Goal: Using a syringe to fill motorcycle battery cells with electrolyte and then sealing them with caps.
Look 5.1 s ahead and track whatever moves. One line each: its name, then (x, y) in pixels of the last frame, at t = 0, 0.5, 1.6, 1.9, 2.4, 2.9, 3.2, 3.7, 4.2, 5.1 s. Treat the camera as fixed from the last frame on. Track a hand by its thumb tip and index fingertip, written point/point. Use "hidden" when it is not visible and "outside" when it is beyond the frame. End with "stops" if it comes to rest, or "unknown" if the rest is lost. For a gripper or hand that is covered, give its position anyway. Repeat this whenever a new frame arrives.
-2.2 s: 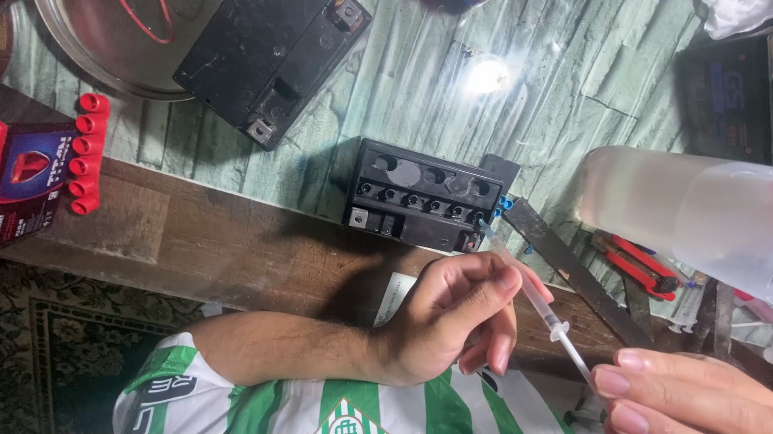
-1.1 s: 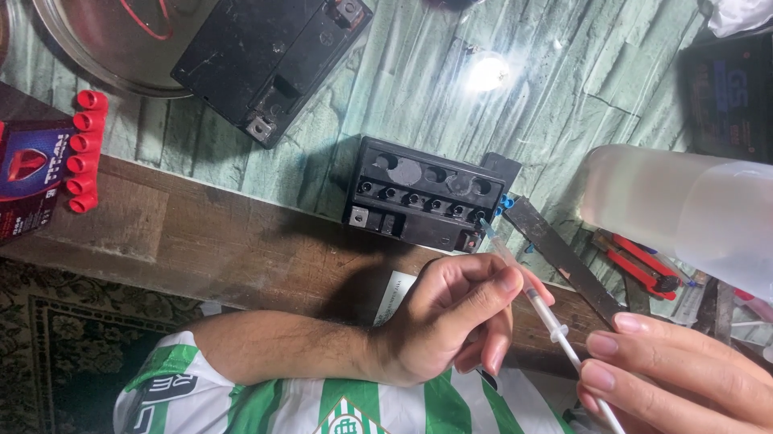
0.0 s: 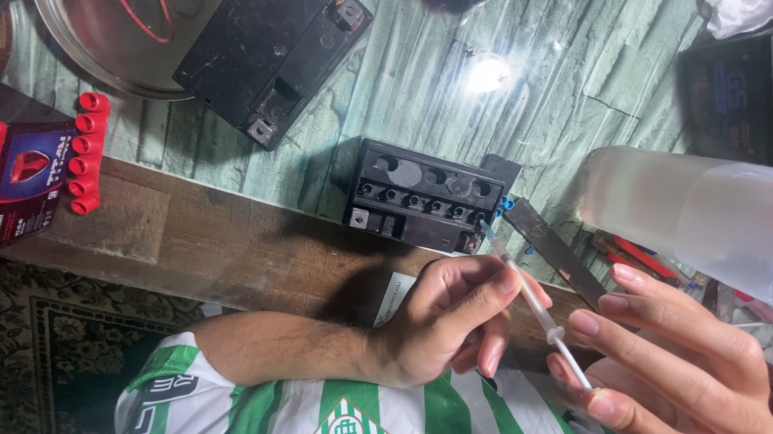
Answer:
small clear syringe with white plunger: (531, 300) (529, 299) outside outside outside outside outside outside outside (622, 409)
left hand: (514, 274)/(547, 310) (510, 277)/(544, 304) outside outside outside outside outside outside outside (574, 379)/(590, 345)
right hand: (574, 371)/(594, 394) (566, 367)/(575, 354) outside outside outside outside outside outside outside (643, 423)/(610, 383)

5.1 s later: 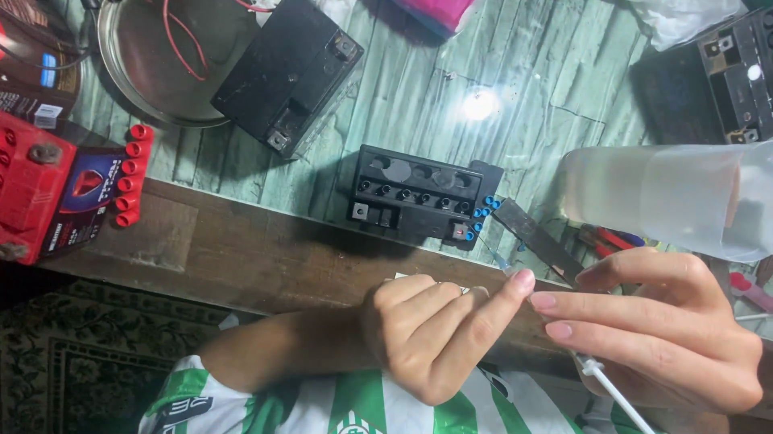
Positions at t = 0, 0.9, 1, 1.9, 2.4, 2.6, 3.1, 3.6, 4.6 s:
small clear syringe with white plunger: (553, 325) (527, 288) (528, 287) (513, 265) (514, 269) (514, 269) (511, 268) (509, 268) (505, 266)
left hand: (510, 301)/(521, 273) (492, 246)/(488, 231) (492, 246)/(489, 228) (486, 240)/(482, 215) (484, 241)/(485, 218) (485, 244)/(485, 219) (484, 244)/(483, 219) (486, 240)/(482, 219) (487, 247)/(481, 221)
right hand: (574, 339)/(549, 314) (580, 387)/(602, 389) (587, 387)/(630, 363) (550, 337)/(565, 300) (544, 331)/(553, 301) (545, 335)/(553, 298) (538, 324)/(563, 298) (554, 319)/(561, 286) (537, 306)/(552, 316)

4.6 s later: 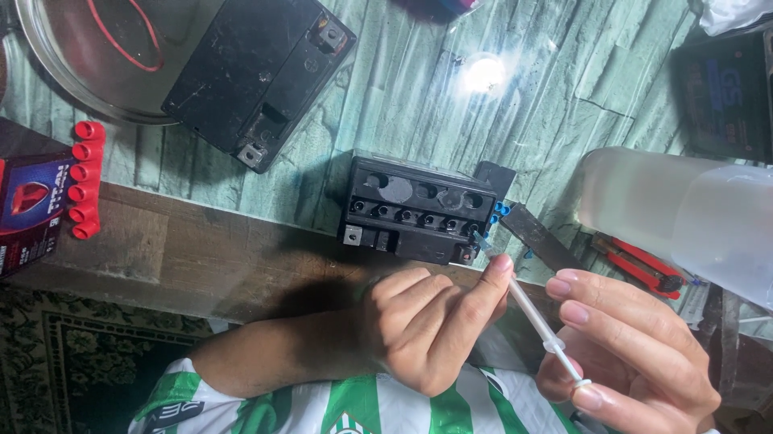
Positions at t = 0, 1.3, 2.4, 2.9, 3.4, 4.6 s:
small clear syringe with white plunger: (529, 310) outside outside outside outside (640, 387)
left hand: (510, 290)/(504, 258) outside outside outside outside outside/(617, 362)
right hand: (560, 348)/(585, 379) outside outside outside outside (641, 403)/(641, 378)

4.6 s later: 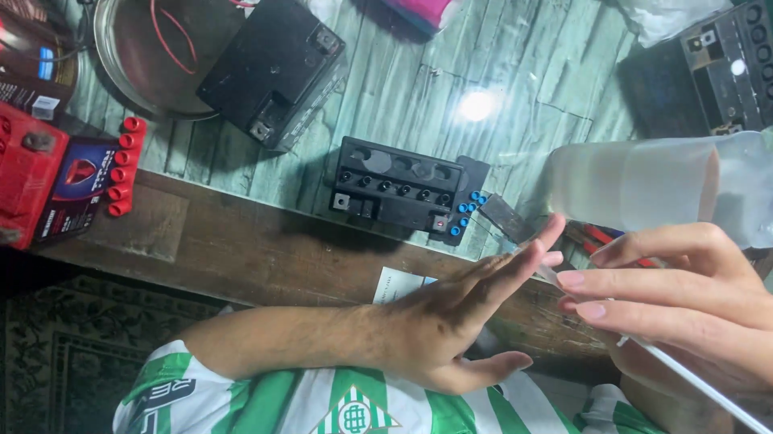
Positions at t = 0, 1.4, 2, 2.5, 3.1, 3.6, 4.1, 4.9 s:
small clear syringe with white plunger: (580, 301) (531, 271) (507, 242) (508, 243) (507, 244) (504, 245) stops
left hand: (534, 366)/(539, 249) (509, 334)/(492, 208) (512, 327)/(482, 195) (515, 329)/(498, 202) (513, 331)/(499, 202) (510, 331)/(496, 201) (514, 339)/(494, 203) (513, 338)/(492, 203)
right hand: (584, 318)/(578, 290) (573, 292)/(549, 262) (526, 271)/(543, 257) (522, 276)/(534, 253) (527, 283)/(537, 252) (540, 302)/(592, 309) (529, 287)/(569, 299) (527, 278)/(568, 281)

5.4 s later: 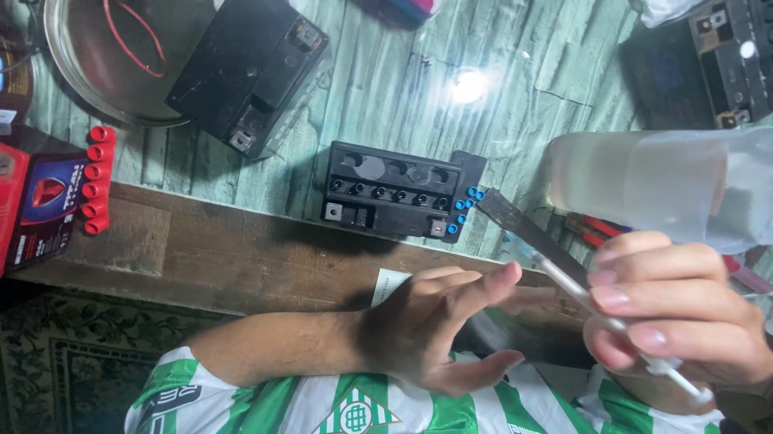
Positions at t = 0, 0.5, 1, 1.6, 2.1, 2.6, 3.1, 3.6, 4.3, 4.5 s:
small clear syringe with white plunger: (586, 300) (702, 292) outside outside outside outside outside outside (760, 317) (617, 316)
left hand: (520, 359)/(510, 270) (645, 389)/(673, 353) outside outside outside outside outside outside (592, 342)/(614, 303) (555, 322)/(589, 302)

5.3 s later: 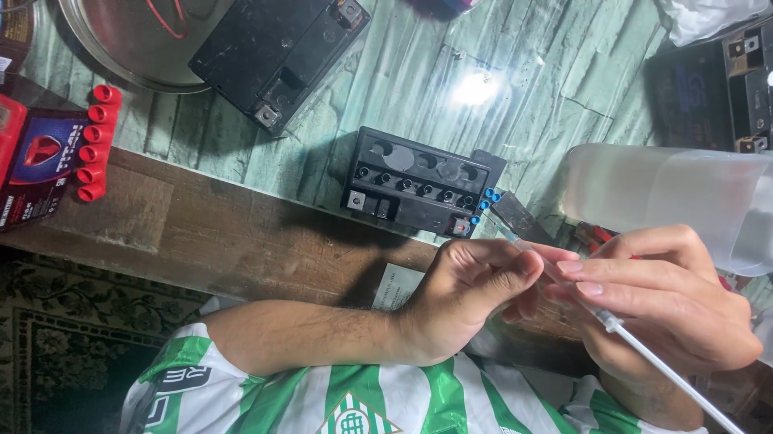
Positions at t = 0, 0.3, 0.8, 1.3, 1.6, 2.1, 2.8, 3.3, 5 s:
small clear syringe with white plunger: (570, 287) (563, 277) (550, 266) (536, 261) (536, 262) (534, 261) (534, 264) (532, 266) outside
left hand: (535, 266)/(563, 270) (526, 258)/(561, 255) (513, 247)/(549, 260) (513, 243)/(556, 264) (513, 245)/(554, 265) (514, 244)/(551, 267) (510, 245)/(551, 270) (511, 246)/(551, 271) outside
right hand: (552, 285)/(571, 289) (549, 271)/(634, 277) (560, 285)/(598, 282) (556, 289)/(578, 277) (556, 293)/(581, 280) (556, 293)/(576, 277) (559, 294)/(594, 297) (550, 304)/(616, 336) outside

